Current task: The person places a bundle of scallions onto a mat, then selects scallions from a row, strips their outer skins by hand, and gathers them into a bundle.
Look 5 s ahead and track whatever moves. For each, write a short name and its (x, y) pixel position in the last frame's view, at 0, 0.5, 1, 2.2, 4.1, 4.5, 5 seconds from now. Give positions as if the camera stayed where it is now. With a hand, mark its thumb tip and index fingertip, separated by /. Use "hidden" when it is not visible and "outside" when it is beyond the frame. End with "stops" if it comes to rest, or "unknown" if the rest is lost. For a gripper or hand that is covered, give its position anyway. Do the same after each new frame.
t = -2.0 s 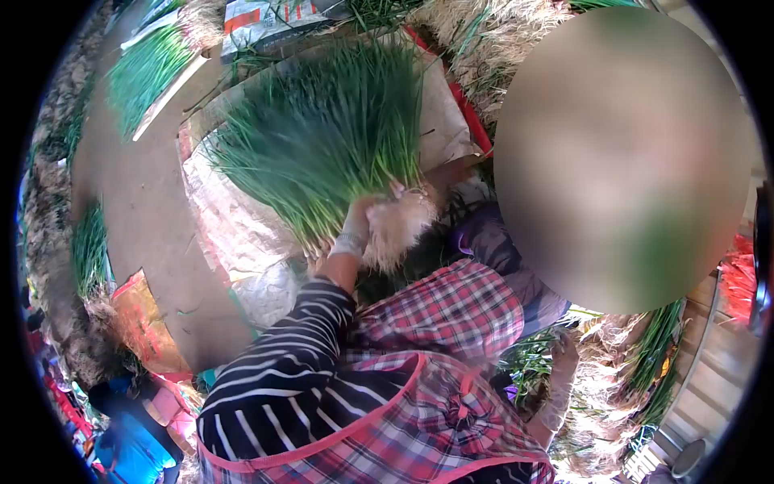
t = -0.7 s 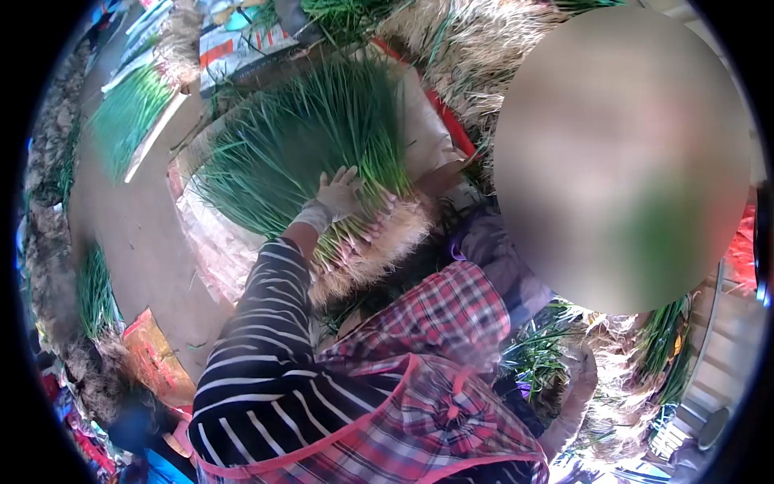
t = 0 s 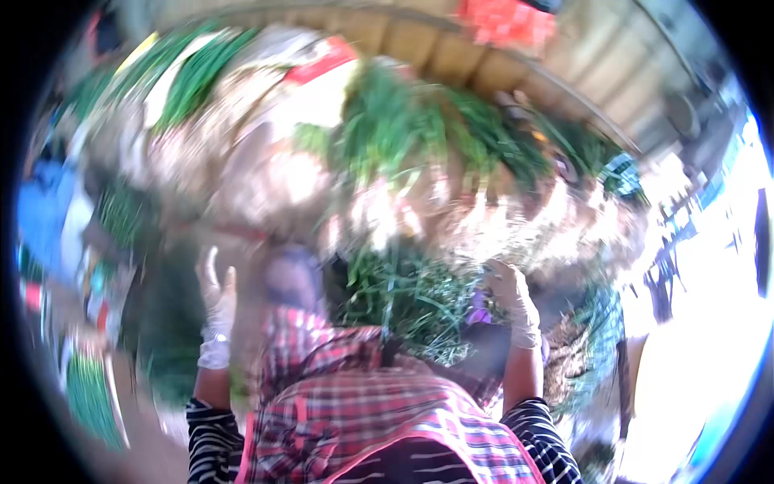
bunch of green scallions with roots: hidden hidden hidden (379, 169) (380, 161) (349, 143) (355, 153)
left hand: (232, 275)/(219, 255) (433, 237)/(444, 214) (414, 241)/(420, 220) (399, 200)/(401, 201) (368, 179)/(379, 191) (351, 175)/(368, 173) (372, 179)/(393, 188)
right hand: (493, 273)/(492, 262) (545, 187)/(562, 170) (503, 199)/(502, 184) (424, 183)/(425, 182) (396, 159)/(394, 156) (415, 216)/(414, 200) (471, 162)/(469, 161)

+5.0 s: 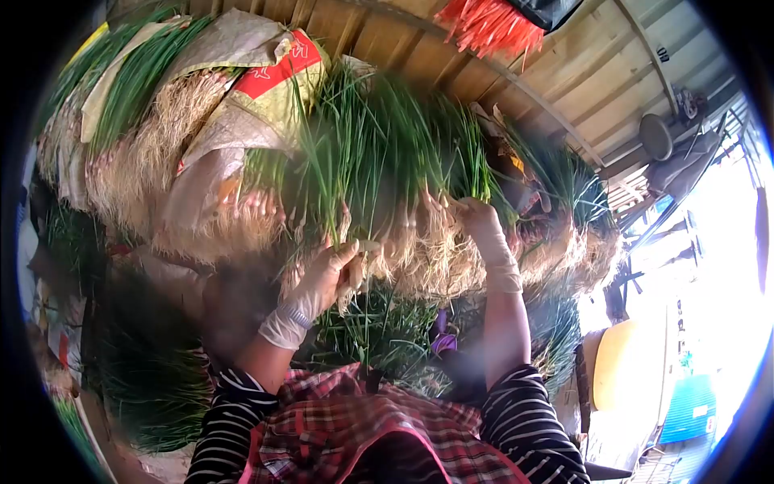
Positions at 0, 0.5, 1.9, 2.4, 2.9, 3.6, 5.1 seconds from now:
bunch of green scallions with roots: (330, 203) (333, 203) (332, 203) (335, 208) (342, 215) (304, 194) (323, 208)
left hand: (353, 240)/(376, 246) (360, 245)/(376, 246) (348, 251)/(350, 262) (350, 254)/(350, 259) (350, 250)/(349, 264) (331, 214)/(328, 249) (357, 258)/(362, 261)
right hand: (457, 204)/(453, 201) (423, 207)/(423, 210) (359, 230)/(353, 210) (402, 183)/(394, 184) (386, 211)/(381, 203) (440, 203)/(439, 209) (365, 230)/(363, 230)

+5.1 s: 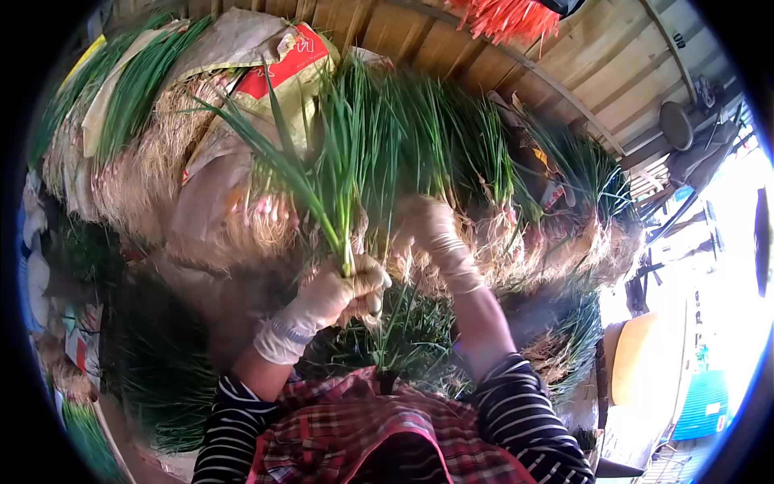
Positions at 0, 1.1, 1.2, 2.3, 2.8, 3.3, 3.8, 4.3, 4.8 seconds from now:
bunch of green scallions with roots: (336, 215) (341, 206) (341, 205) (314, 206) (340, 205) (333, 202) (349, 208) (337, 206) (347, 210)
left hand: (375, 268)/(380, 271) (375, 245)/(388, 252) (377, 247)/(388, 251) (355, 243)/(363, 243) (379, 245)/(388, 251) (370, 240)/(380, 241) (378, 252)/(393, 262) (361, 242)/(369, 250) (367, 234)/(383, 246)
right hand: (383, 234)/(381, 232) (423, 184)/(416, 172) (439, 180)/(438, 175) (376, 334)/(378, 311) (433, 224)/(432, 219) (430, 196)/(427, 193) (391, 223)/(402, 189) (377, 269)/(368, 236) (396, 245)/(393, 238)

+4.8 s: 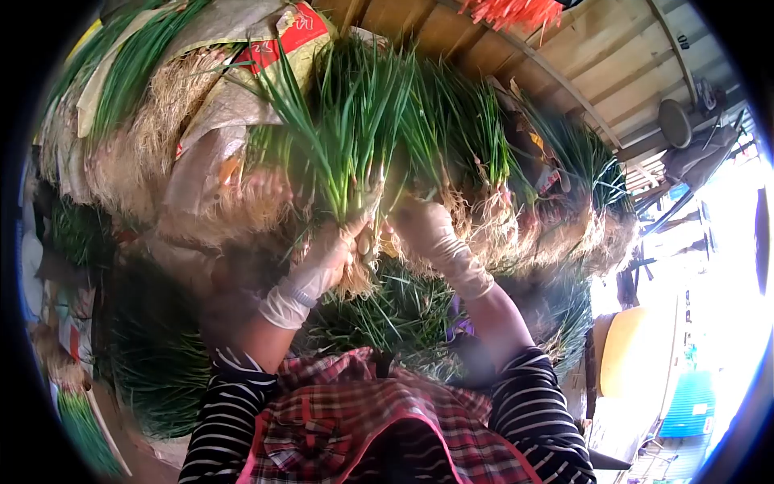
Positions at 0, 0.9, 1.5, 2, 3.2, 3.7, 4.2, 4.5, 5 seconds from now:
bunch of green scallions with roots: (342, 181) (345, 175) (344, 176) (338, 187) (336, 173) (337, 170) (320, 160) (314, 154) (343, 173)
left hand: (363, 206)/(378, 220) (364, 206)/(370, 194) (377, 221)/(386, 221) (368, 230)/(376, 237) (359, 211)/(366, 214) (340, 191)/(362, 202) (354, 196)/(357, 215) (352, 189)/(346, 214) (379, 211)/(381, 222)
right hand: (390, 220)/(388, 213) (385, 224)/(379, 218) (417, 211)/(413, 214) (369, 214)/(368, 185) (413, 226)/(414, 210) (390, 275)/(384, 261) (467, 159)/(478, 145) (458, 178)/(490, 149) (494, 164)/(490, 156)

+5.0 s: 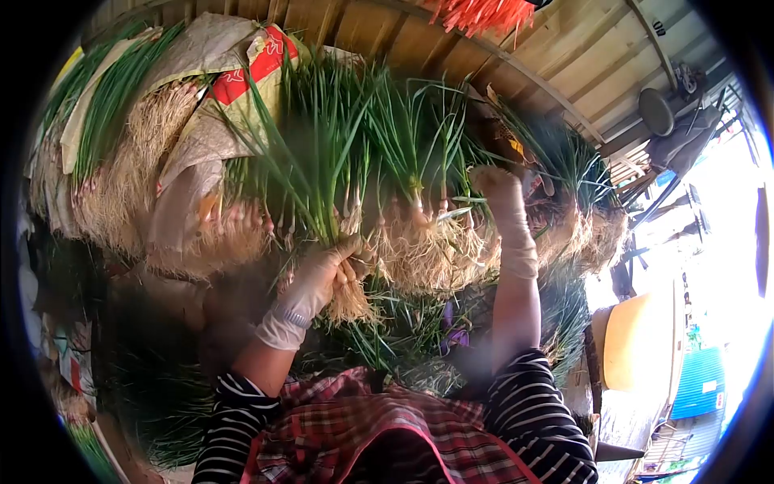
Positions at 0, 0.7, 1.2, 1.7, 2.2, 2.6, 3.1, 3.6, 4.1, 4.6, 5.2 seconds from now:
bunch of green scallions with roots: (318, 203) (325, 208) (319, 214) (339, 219) (303, 205) (333, 214) (308, 210) (329, 210) (334, 209) (325, 207) (346, 217)
left hand: (357, 239)/(360, 249) (358, 252)/(360, 253) (346, 252)/(348, 255) (367, 278)/(365, 270) (345, 248)/(350, 242) (371, 260)/(372, 259) (357, 263)/(347, 252) (372, 259)/(372, 259) (369, 253)/(372, 251) (367, 264)/(367, 260) (382, 269)/(384, 264)
right hand: (471, 178)/(467, 170) (438, 232)/(436, 228) (389, 209)/(388, 212) (364, 273)/(352, 254) (399, 303)/(400, 291) (385, 260)/(387, 248) (406, 252)/(404, 247) (450, 213)/(444, 209) (387, 251)/(383, 246) (371, 242)/(373, 240) (432, 257)/(433, 251)

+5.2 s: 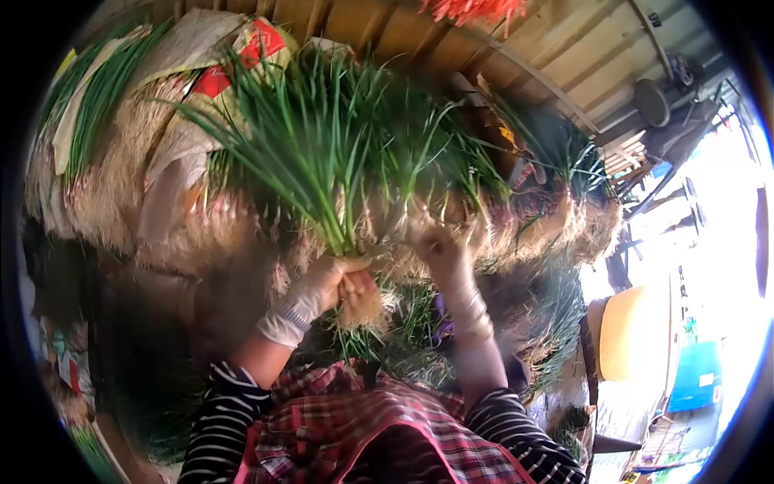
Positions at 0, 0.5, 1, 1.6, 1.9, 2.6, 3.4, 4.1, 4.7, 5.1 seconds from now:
bunch of green scallions with roots: (329, 206) (309, 207) (301, 203) (312, 192) (293, 179) (331, 214) (295, 186) (327, 202) (332, 212) (332, 212)
left hand: (366, 257)/(368, 253) (333, 263)/(341, 247) (318, 261)/(330, 259) (349, 255)/(350, 259) (330, 233)/(334, 204) (361, 258)/(372, 256) (352, 240)/(349, 224) (364, 249)/(373, 232) (379, 262)/(386, 267) (372, 264)/(377, 262)
right hand: (419, 246)/(419, 239) (351, 230)/(353, 178) (332, 235)/(327, 227) (349, 225)/(350, 214) (452, 215)/(462, 186) (440, 243)/(437, 235) (501, 201)/(504, 192) (483, 187)/(481, 187) (401, 268)/(403, 236) (414, 221)/(412, 210)

